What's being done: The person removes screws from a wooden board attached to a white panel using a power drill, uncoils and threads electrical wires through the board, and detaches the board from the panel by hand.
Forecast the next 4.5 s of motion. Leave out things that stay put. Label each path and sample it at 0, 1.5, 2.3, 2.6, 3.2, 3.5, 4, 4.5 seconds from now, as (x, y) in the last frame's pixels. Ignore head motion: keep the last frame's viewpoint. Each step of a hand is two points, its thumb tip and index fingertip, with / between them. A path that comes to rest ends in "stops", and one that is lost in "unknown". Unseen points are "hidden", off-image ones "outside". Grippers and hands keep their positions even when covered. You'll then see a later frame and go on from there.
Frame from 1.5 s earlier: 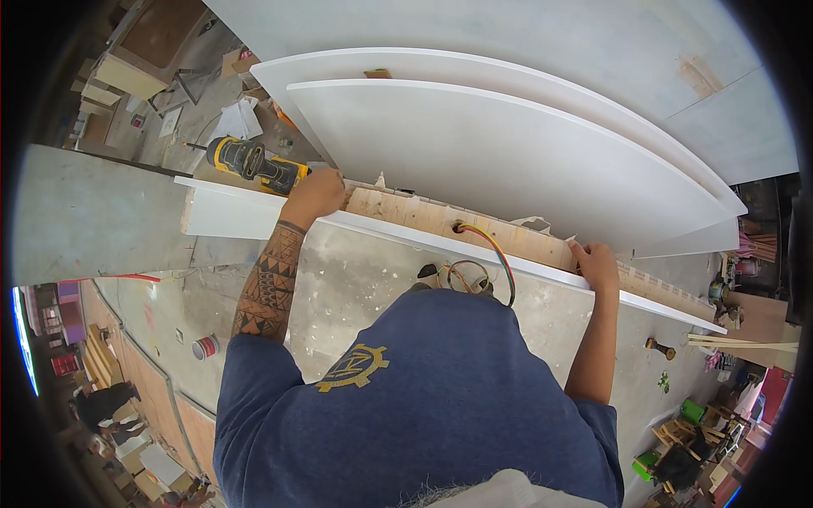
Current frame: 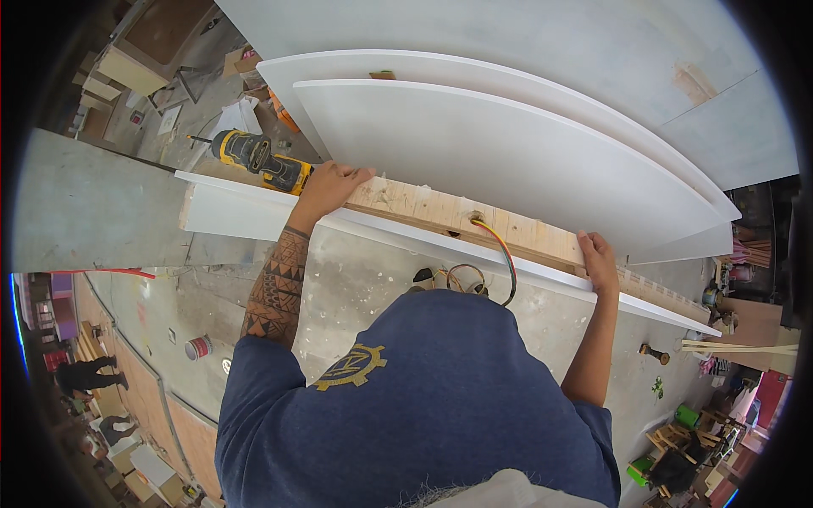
plywood strip with a hole: (467, 218) (470, 230) (470, 230) (473, 230) (478, 235) (478, 232) (476, 220) (479, 217)
bundle of multicolored electrical wires: (511, 269) (511, 269) (511, 269) (511, 269) (511, 269) (511, 269) (490, 291) (510, 316)
left hand: (374, 170)/(359, 180) (358, 185)/(328, 207) (367, 175)/(344, 184) (390, 174)/(378, 145) (451, 256)/(468, 201) (449, 252)/(466, 205) (445, 241)/(455, 196) (446, 240)/(454, 193)
right hand: (580, 233)/(579, 244) (610, 229)/(599, 243) (619, 230)/(602, 247) (619, 231)/(602, 247) (629, 248)/(623, 248) (584, 305)/(585, 307) (438, 317)/(444, 292) (487, 324)/(485, 324)

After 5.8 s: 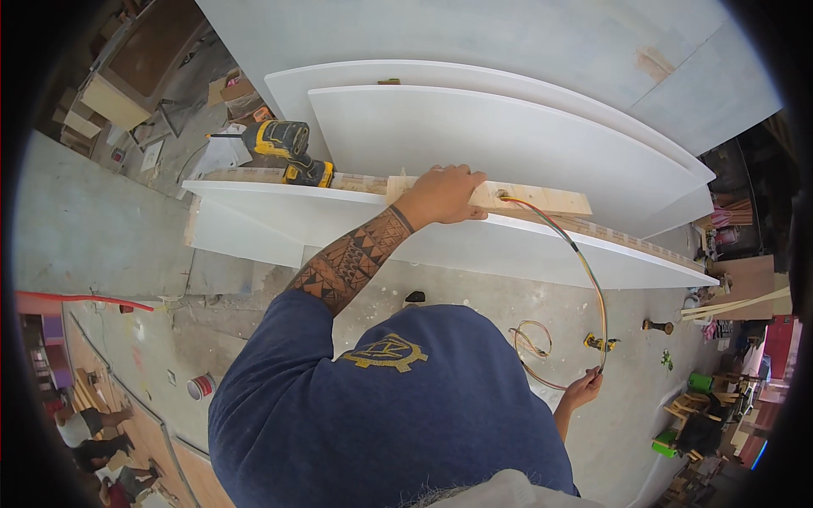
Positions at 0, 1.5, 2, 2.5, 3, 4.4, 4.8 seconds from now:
plywood strip with a hole: (498, 196) (469, 200) stops
bundle of multicolored electrical wires: (600, 298) (584, 279) (583, 281) (574, 282) (565, 273) (491, 347) (502, 347)
yellow and black cordless drill with long bit: (290, 150) (290, 150) (292, 152) (304, 140) (299, 305) (369, 325) (370, 328)
left hand: (481, 217)/(478, 179) (256, 130)/(213, 160) (267, 119)/(276, 119) (250, 124)/(261, 112) (223, 383)/(220, 308) (391, 329)/(379, 324) (388, 333)/(378, 324)
right hand: (599, 367)/(589, 375) (573, 353)/(560, 364) (569, 343)/(556, 354) (552, 330)/(541, 339) (545, 325)/(536, 337) (580, 339)/(572, 349) (593, 333)/(582, 344)

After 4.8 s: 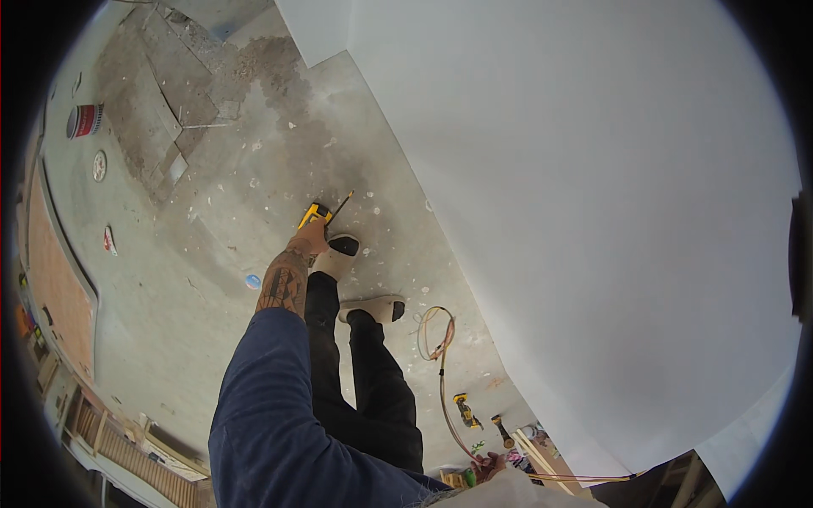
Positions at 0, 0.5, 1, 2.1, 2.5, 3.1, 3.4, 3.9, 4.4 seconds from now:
plywood strip with a hole: (673, 398) (673, 398) (673, 398) (642, 351) (645, 364) (649, 367) (691, 437) outside outside
bundle of multicolored electrical wires: (462, 444) (500, 466) (546, 448) outside outside outside outside outside outside
left hand: (331, 245)/(328, 220) (307, 239)/(309, 221) (619, 447)/(631, 423) (667, 319)/(673, 310) (658, 357)/(670, 336) (682, 350)/(677, 314) (695, 457)/(718, 414) unknown
right hand: (508, 458)/(492, 456) (493, 449)/(478, 444) (510, 474)/(498, 469) outside outside outside outside outside outside

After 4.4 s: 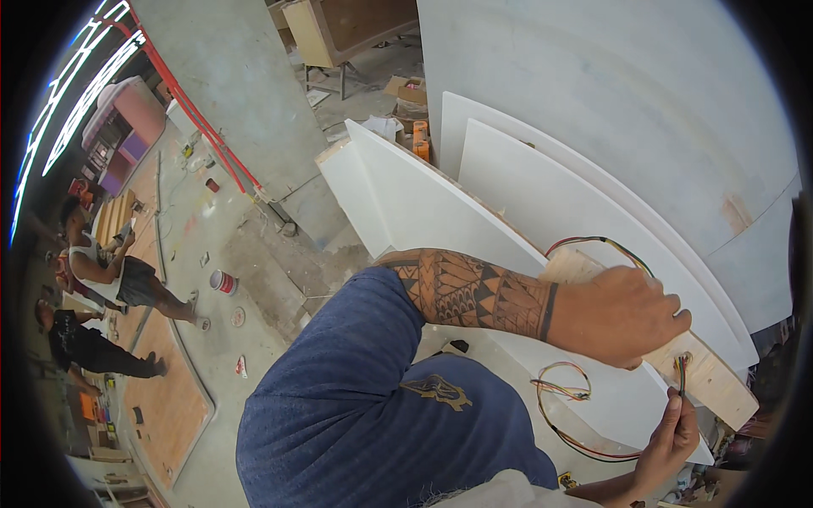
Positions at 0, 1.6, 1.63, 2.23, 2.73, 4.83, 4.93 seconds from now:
plywood strip with a hole: (676, 356) hidden hidden (786, 297) (683, 346) (760, 311) hidden
bundle of multicolored electrical wires: (681, 381) hidden hidden (742, 353) (699, 425) hidden hidden
left hand: (634, 344)/(661, 317) (691, 434)/(730, 403) (693, 430)/(733, 398) (713, 380)/(754, 287) (629, 385)/(682, 327) (693, 370)/(740, 295) (707, 402)/(768, 339)

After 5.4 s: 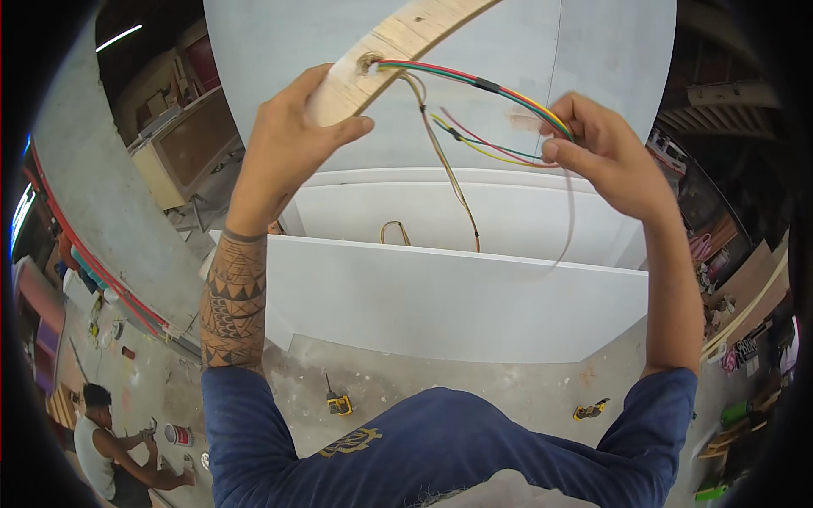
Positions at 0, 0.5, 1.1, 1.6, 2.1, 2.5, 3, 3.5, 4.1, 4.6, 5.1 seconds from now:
plywood strip with a hole: (375, 58) (386, 106) (405, 104) (415, 136) (385, 157) (355, 168) (372, 192) (206, 226) (362, 396) (397, 363) (397, 363)
bundle of multicolored electrical wires: (470, 81) (487, 81) (439, 102) (421, 203) (442, 211) (396, 197) (396, 195) (399, 257) (384, 249) stops
left hand: (373, 127)/(348, 78) (357, 152)/(343, 106) (364, 157)/(352, 112) (388, 163)/(380, 126) (423, 162)/(406, 132) (417, 163)/(393, 136) (424, 181)/(396, 160) (333, 152)/(296, 149) (374, 355)/(384, 365) (399, 350)/(393, 372) (396, 423)/(382, 425)
right hand: (540, 151)/(548, 138) (613, 120)/(603, 107) (455, 127)/(462, 115) (434, 97)/(429, 89) (449, 119)/(441, 109) (450, 155)/(456, 144) (395, 197)/(383, 186) (443, 236)/(440, 234) (488, 274)/(484, 268) (493, 250)/(487, 244) (489, 232)/(485, 225)

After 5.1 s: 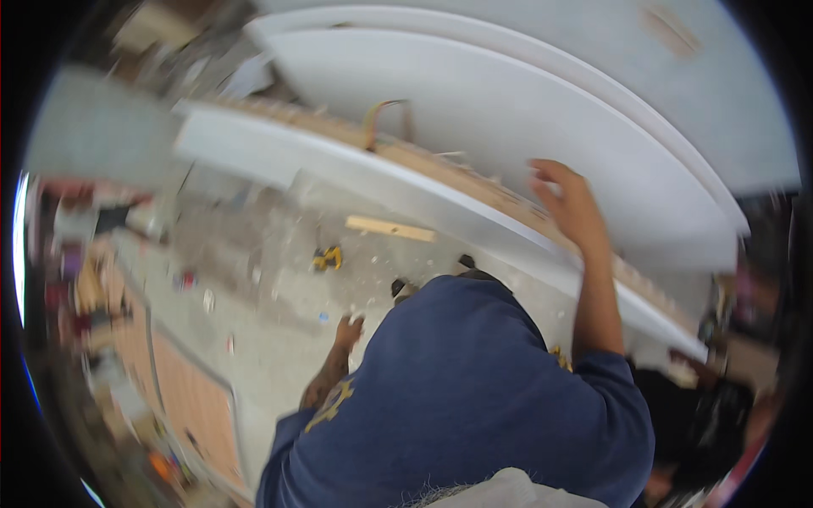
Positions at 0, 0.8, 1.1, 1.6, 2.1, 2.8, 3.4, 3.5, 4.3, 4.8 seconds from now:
left hand: (365, 318)/(354, 312) (365, 282)/(367, 280) (402, 318)/(406, 313) (459, 308)/(456, 303) (458, 276)/(456, 277) (513, 318)/(512, 312) (538, 332)/(533, 323) (542, 328)/(535, 319) (549, 315)/(548, 305) (575, 313)/(572, 311)
right hand: (533, 183)/(533, 164) (502, 351)/(506, 352) (506, 375)/(504, 378) (566, 374)/(561, 375) (547, 375)/(541, 377) (690, 339)/(682, 320) (688, 335)/(676, 311) (686, 339)/(676, 313) (610, 362)/(596, 355) (608, 359)/(598, 355)

